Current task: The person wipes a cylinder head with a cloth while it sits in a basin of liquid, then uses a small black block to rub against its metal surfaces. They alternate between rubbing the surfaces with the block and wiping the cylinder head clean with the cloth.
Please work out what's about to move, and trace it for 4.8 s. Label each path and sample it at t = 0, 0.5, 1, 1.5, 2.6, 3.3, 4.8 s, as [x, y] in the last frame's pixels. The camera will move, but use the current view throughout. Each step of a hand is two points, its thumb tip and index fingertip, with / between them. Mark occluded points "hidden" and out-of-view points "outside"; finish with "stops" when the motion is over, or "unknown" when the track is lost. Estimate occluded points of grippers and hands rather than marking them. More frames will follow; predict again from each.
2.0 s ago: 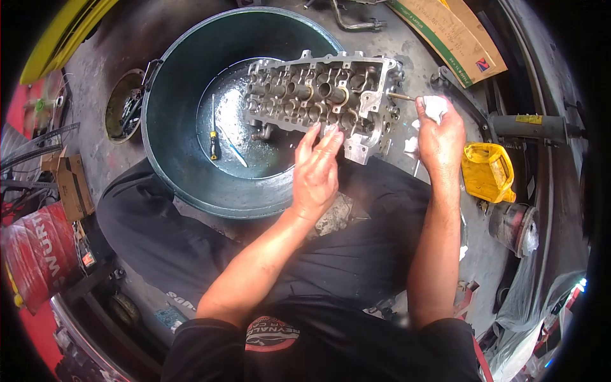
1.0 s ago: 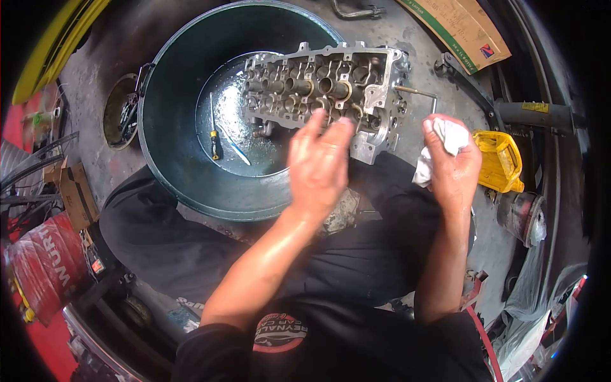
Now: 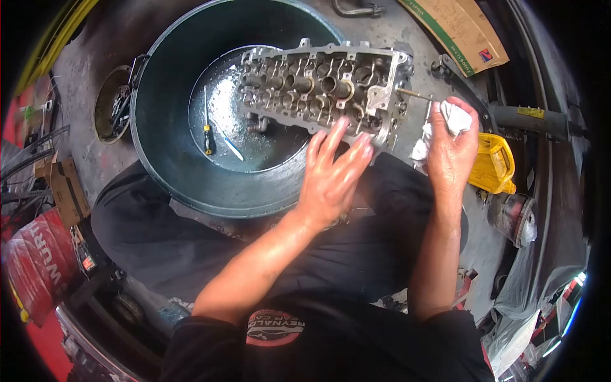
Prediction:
white cloth: [453, 118] [437, 111] [455, 118] [391, 135] [398, 111] [342, 132] [352, 129]
small black sanding block: hidden hidden [354, 130] [287, 120] [278, 127] [268, 132] [266, 130]
left hand: [355, 166]/[369, 148] [324, 164]/[339, 140] [342, 135]/[348, 121] [276, 125]/[278, 111] [270, 133]/[274, 121] [261, 136]/[263, 125] [261, 133]/[262, 124]
right hand: [432, 104]/[445, 97] [420, 100]/[425, 90] [431, 104]/[440, 97] [384, 130]/[382, 113] [356, 138]/[358, 129] [358, 145]/[363, 137] [354, 143]/[368, 135]

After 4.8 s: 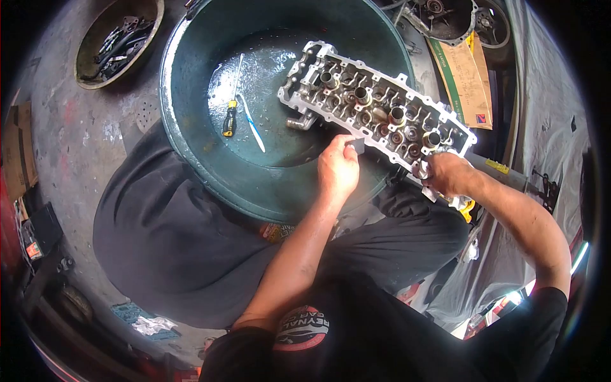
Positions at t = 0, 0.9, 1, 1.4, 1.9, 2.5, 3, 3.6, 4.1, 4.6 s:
white cloth: [426, 172] [442, 189] [442, 189] [451, 194] [418, 205] [385, 211] [365, 214] [377, 216] stops
small black sanding block: [356, 145] [353, 142] [353, 141] [356, 143] [353, 136] [438, 177] [436, 175] [432, 164] [431, 177] [432, 167]
left hand: [350, 146]/[351, 137] [347, 143]/[346, 135] [347, 142]/[346, 134] [350, 144]/[350, 135] [344, 143]/[346, 133] [436, 180]/[439, 168] [434, 180]/[436, 170] [433, 170]/[429, 155] [428, 174]/[435, 168] [428, 171]/[432, 161]
right hand: [427, 184]/[435, 180] [426, 184]/[434, 179] [425, 185]/[432, 179] [427, 179]/[430, 182] [410, 218]/[411, 206] [353, 218]/[349, 211] [342, 219]/[335, 211] [362, 226]/[353, 221] [350, 216]/[340, 219] [351, 218]/[344, 216]

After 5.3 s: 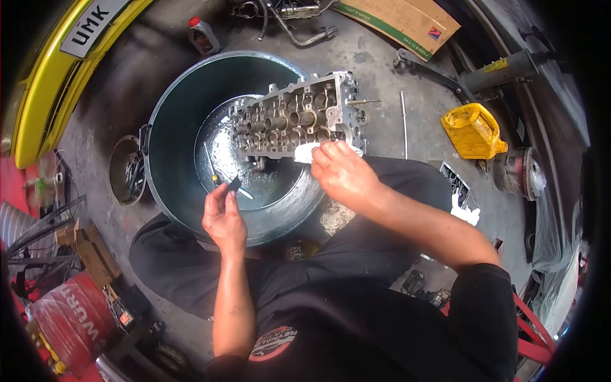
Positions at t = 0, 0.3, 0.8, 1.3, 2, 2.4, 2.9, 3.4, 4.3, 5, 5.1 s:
white cloth: [309, 153] [332, 170] [320, 219] [307, 212] [249, 224] hidden hidden hidden hidden hidden hidden
left hand: [230, 194]/[224, 186] [233, 197]/[230, 188] [314, 118]/[317, 99] [334, 126]/[345, 104] [337, 129]/[340, 109] [334, 119]/[344, 93] [336, 108]/[344, 89] [320, 120]/[325, 100] [336, 115]/[339, 97] [329, 110]/[336, 93] [309, 89]/[313, 68]
right hand: [326, 178]/[322, 170] [345, 199]/[337, 191] [316, 212]/[311, 172] [304, 214]/[299, 188] [252, 230]/[248, 217] [250, 226]/[247, 219] [246, 242]/[248, 233] [250, 223]/[250, 218] [245, 230]/[247, 225] [235, 236]/[235, 225] [238, 229]/[241, 220]

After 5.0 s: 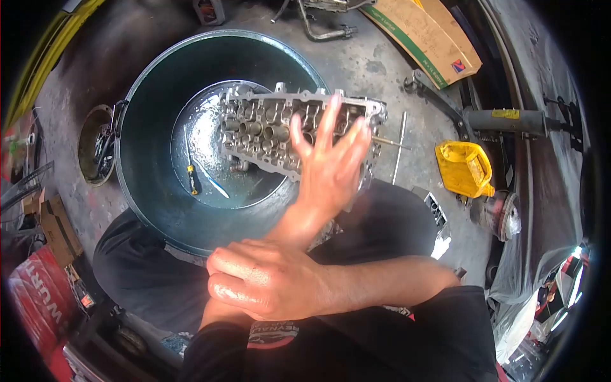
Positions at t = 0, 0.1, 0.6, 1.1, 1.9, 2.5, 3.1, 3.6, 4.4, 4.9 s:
left hand: [352, 146]/[368, 129] [338, 116]/[353, 94] [360, 137]/[373, 112] [350, 154]/[374, 128] [362, 133]/[385, 108] [366, 133]/[391, 111] [361, 134]/[388, 111] [354, 138]/[383, 116] [361, 130]/[383, 116] [358, 130]/[379, 115]
right hand: [230, 296]/[232, 287] [235, 289]/[240, 284] [242, 299]/[251, 291] [234, 283]/[240, 280] [227, 293]/[230, 286] [225, 291]/[228, 282] [235, 277]/[238, 271] [229, 284]/[226, 276] [241, 291]/[252, 283] [231, 321]/[242, 311]

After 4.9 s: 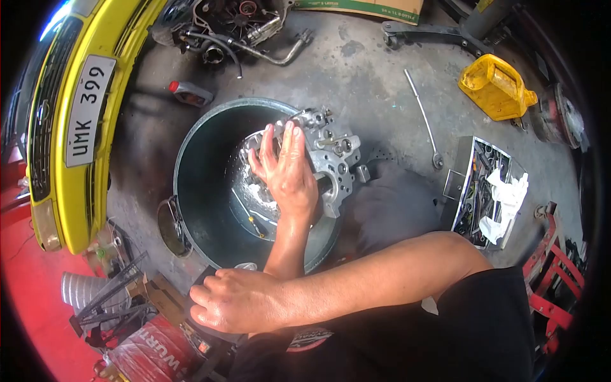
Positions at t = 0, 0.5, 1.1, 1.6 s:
left hand: [297, 148]/[299, 126] [237, 132]/[226, 110] [300, 146]/[297, 121] [288, 147]/[281, 126]
right hand: [215, 314]/[216, 308] [210, 303]/[212, 298] [213, 303]/[216, 297] [216, 304]/[217, 300]

